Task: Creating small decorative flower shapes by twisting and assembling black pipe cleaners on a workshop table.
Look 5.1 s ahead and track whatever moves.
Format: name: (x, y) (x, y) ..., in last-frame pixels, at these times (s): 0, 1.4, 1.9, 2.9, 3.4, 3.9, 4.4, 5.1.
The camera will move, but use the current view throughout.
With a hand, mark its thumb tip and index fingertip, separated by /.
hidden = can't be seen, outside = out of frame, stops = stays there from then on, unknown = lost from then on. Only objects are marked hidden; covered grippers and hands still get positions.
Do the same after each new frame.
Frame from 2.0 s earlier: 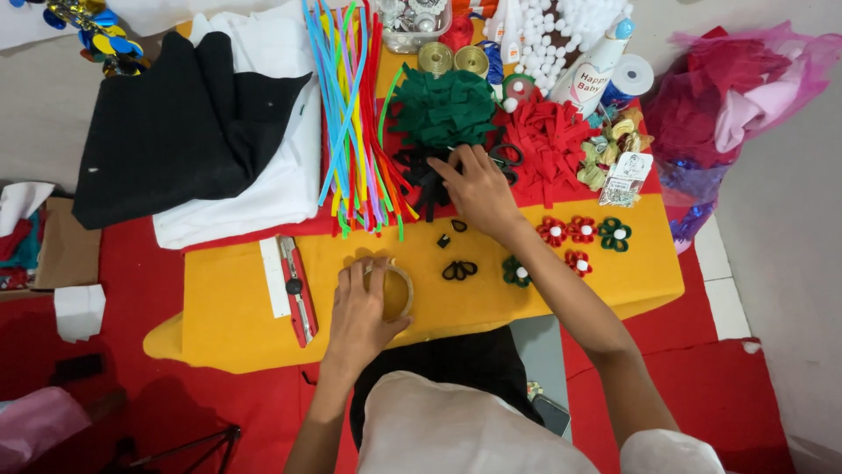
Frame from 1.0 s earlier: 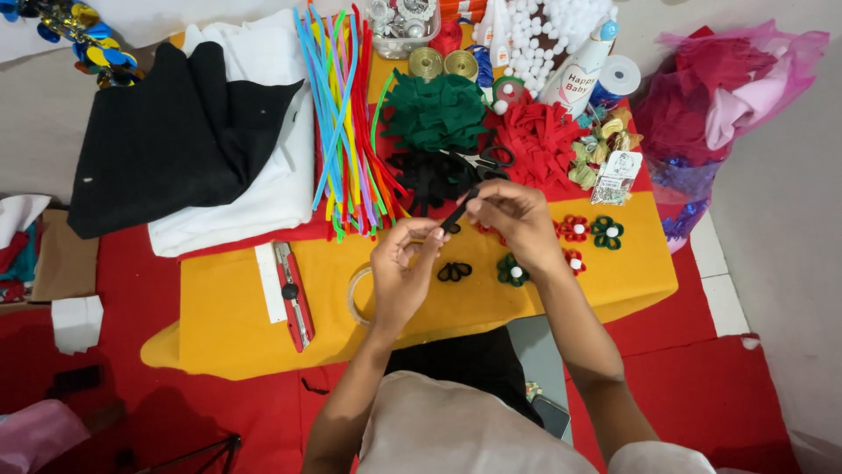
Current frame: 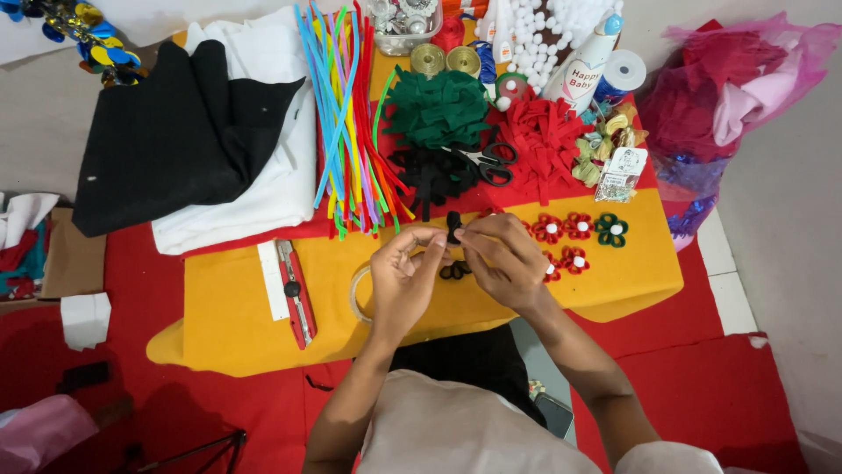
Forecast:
black felt petal strip: (454, 228) (451, 233) (449, 238) (450, 240) (449, 242) (434, 243) (462, 254) (467, 257)
left hand: (445, 239)/(449, 236) (439, 236)/(440, 238) (437, 243)/(439, 241) (434, 243)/(439, 241) (434, 245)/(439, 247) (416, 248)/(420, 244) (453, 252)/(453, 252) (457, 258)/(454, 263)
right hand: (463, 231)/(456, 234) (465, 250)/(468, 243) (500, 206)/(504, 200) (490, 225)/(486, 227) (452, 237)/(452, 231) (484, 198)/(483, 190) (483, 221)/(480, 211) (500, 220)/(496, 214)

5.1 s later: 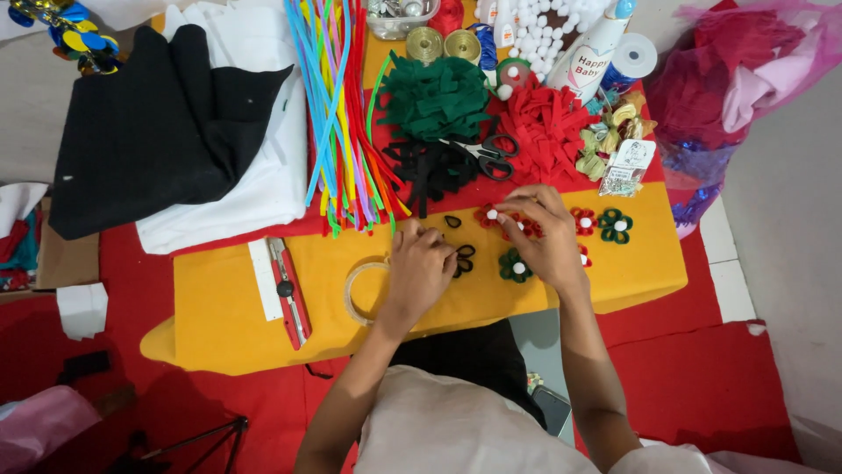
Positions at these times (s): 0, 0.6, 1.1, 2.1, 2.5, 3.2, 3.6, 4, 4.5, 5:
roll of yellow double-sided tape: (374, 292) (374, 292) (374, 292) (409, 277) (420, 278) (425, 294) (427, 297) (429, 300) (418, 301) (364, 276)
black-handled scissors: (480, 153) (480, 153) (480, 153) (497, 146) (533, 182) (487, 271) (489, 273) (489, 271) (480, 268) (468, 266)
left hand: (455, 252)/(451, 256) (440, 264)/(449, 257) (436, 264)/(447, 258) (432, 326)/(398, 232) (441, 333)/(420, 232) (442, 349)/(431, 242) (443, 352)/(435, 246) (445, 354)/(437, 248) (434, 353)/(424, 252) (419, 288)/(410, 263)
right hand: (499, 213)/(494, 207) (500, 211)/(498, 205) (500, 210)/(499, 204) (520, 164)/(518, 139) (513, 205)/(535, 164) (500, 321)/(483, 244) (501, 319)/(491, 255) (502, 309)/(491, 252) (501, 278)/(485, 254) (491, 280)/(483, 256)

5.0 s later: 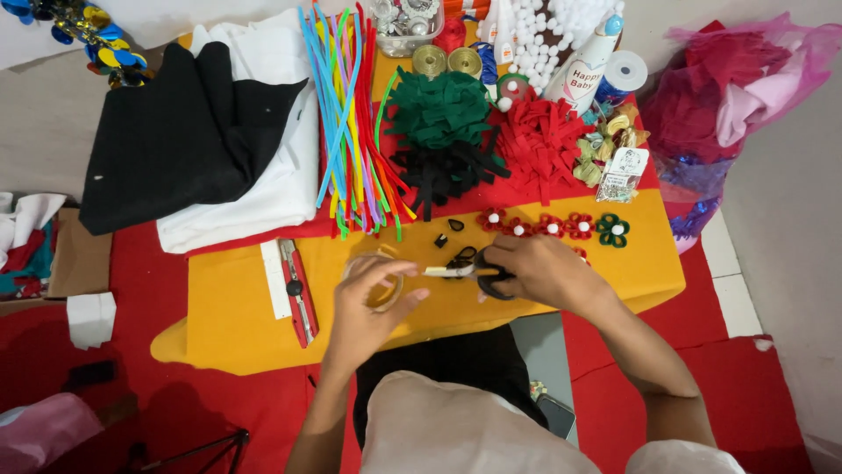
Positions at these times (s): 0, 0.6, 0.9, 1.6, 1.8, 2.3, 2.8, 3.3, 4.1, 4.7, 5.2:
black-handled scissors: (474, 271) (475, 280) (474, 272) (473, 164) stops
black felt petal strip: (466, 253) (466, 253) (466, 253) (466, 253) (466, 253) (466, 253) (466, 253) (466, 253) (469, 235) (450, 246) (448, 252)
small piece of yellow tape: (435, 271) (441, 286) (409, 262) (425, 261) (428, 264) (464, 239) (493, 222) (487, 228) (509, 224) (463, 256) (464, 260)
left hand: (427, 292)/(418, 266) (434, 290)/(431, 286) (405, 264)/(407, 263) (424, 273)/(420, 267) (425, 270)/(423, 269) (421, 273)/(420, 274) (428, 288)/(437, 283) (450, 263)/(449, 258) (467, 232)/(467, 217) (444, 246)/(435, 236) (443, 254)/(437, 234)
right hand: (495, 287)/(487, 263) (496, 287)/(492, 273) (494, 285)/(488, 259) (467, 219)/(459, 213) (439, 265)/(437, 260) (473, 237)/(468, 239) (502, 222)/(499, 227) (493, 230)/(495, 229) (514, 225)/(515, 229) (463, 255)/(470, 256) (464, 256)/(474, 262)

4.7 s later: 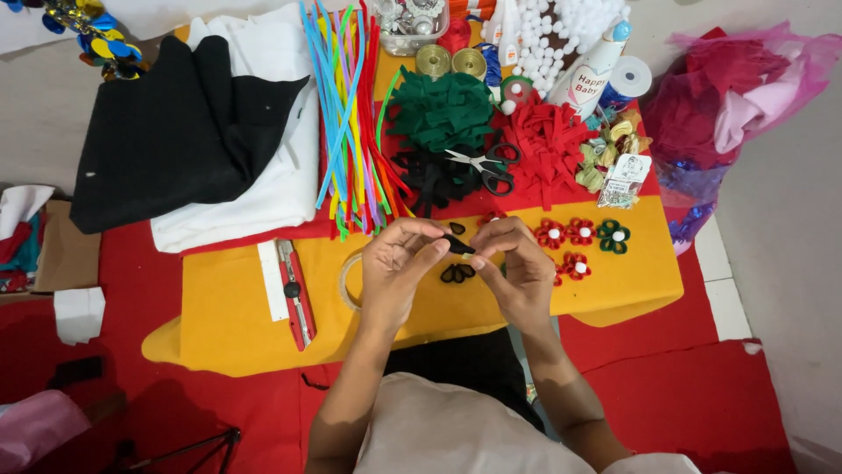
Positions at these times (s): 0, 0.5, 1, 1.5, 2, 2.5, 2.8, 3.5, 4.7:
black felt petal strip: (458, 245) (456, 251) (447, 260) (446, 264) (448, 268) (447, 266) (452, 272) (459, 277) (456, 267)
left hand: (450, 244)/(442, 234) (449, 252)/(443, 232) (464, 265)/(459, 250) (468, 274)/(461, 258) (468, 278)/(459, 262) (467, 272)/(459, 261) (475, 279)/(469, 267) (475, 284)/(472, 269) (466, 272)/(462, 270)
right hand: (470, 254)/(476, 255) (470, 255)/(481, 261) (468, 261)/(475, 266) (464, 262)/(474, 266) (468, 263)/(471, 266) (475, 261)/(478, 260) (477, 266)/(476, 263) (478, 276)/(480, 272) (470, 266)/(471, 268)

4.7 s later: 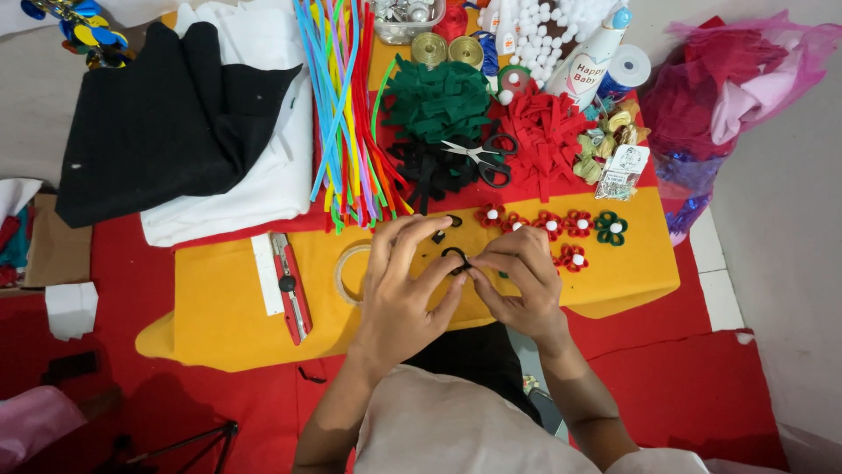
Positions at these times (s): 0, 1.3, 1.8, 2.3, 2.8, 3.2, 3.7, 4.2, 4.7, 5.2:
black felt petal strip: (455, 259) (471, 268) (466, 265) (466, 245) (465, 250) (470, 250) (470, 251) (471, 254) (468, 262) (467, 262)
left hand: (465, 265)/(461, 263) (461, 266)/(466, 265) (452, 265)/(474, 254) (450, 275)/(458, 257) (461, 278)/(454, 246) (467, 272)/(458, 251) (461, 273)/(462, 244) (453, 274)/(455, 254) (442, 279)/(451, 254) (461, 280)/(451, 255)
right hand: (469, 259)/(470, 260) (474, 264)/(465, 252) (480, 276)/(473, 270) (472, 252)/(476, 248) (475, 256)/(477, 253) (481, 270)/(478, 242) (477, 270)/(474, 243) (468, 273)/(470, 248) (463, 280)/(464, 254) (470, 279)/(466, 253)

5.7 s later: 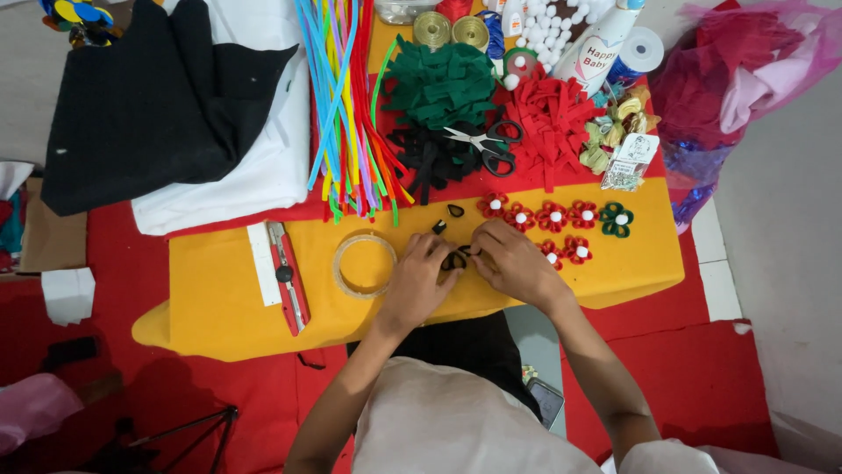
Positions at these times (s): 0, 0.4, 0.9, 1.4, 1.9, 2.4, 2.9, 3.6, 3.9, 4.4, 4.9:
roll of yellow double-sided tape: (364, 263) (364, 263) (364, 263) (364, 263) (364, 263) (364, 263) (364, 263) (364, 263) (364, 263) (377, 269) (419, 273)
black-handled scissors: (480, 141) (480, 141) (480, 141) (480, 141) (480, 141) (480, 141) (480, 141) (480, 141) (480, 141) (481, 138) (509, 137)
left hand: (460, 269)/(455, 249) (460, 272)/(455, 247) (442, 270)/(449, 248) (435, 264)/(449, 244) (437, 267)/(447, 246) (445, 269)/(446, 255) (441, 265)/(448, 247) (445, 271)/(448, 247) (406, 275)/(397, 237) (397, 305)/(372, 232) (431, 330)/(405, 221)
right hand: (475, 258)/(480, 252) (472, 261)/(475, 257) (467, 265)/(464, 247) (479, 256)/(473, 246) (476, 259)/(469, 244) (470, 261)/(469, 246) (459, 269)/(463, 244) (455, 268)/(462, 243) (495, 243)/(496, 211) (494, 172)/(497, 146) (524, 168)/(532, 130)

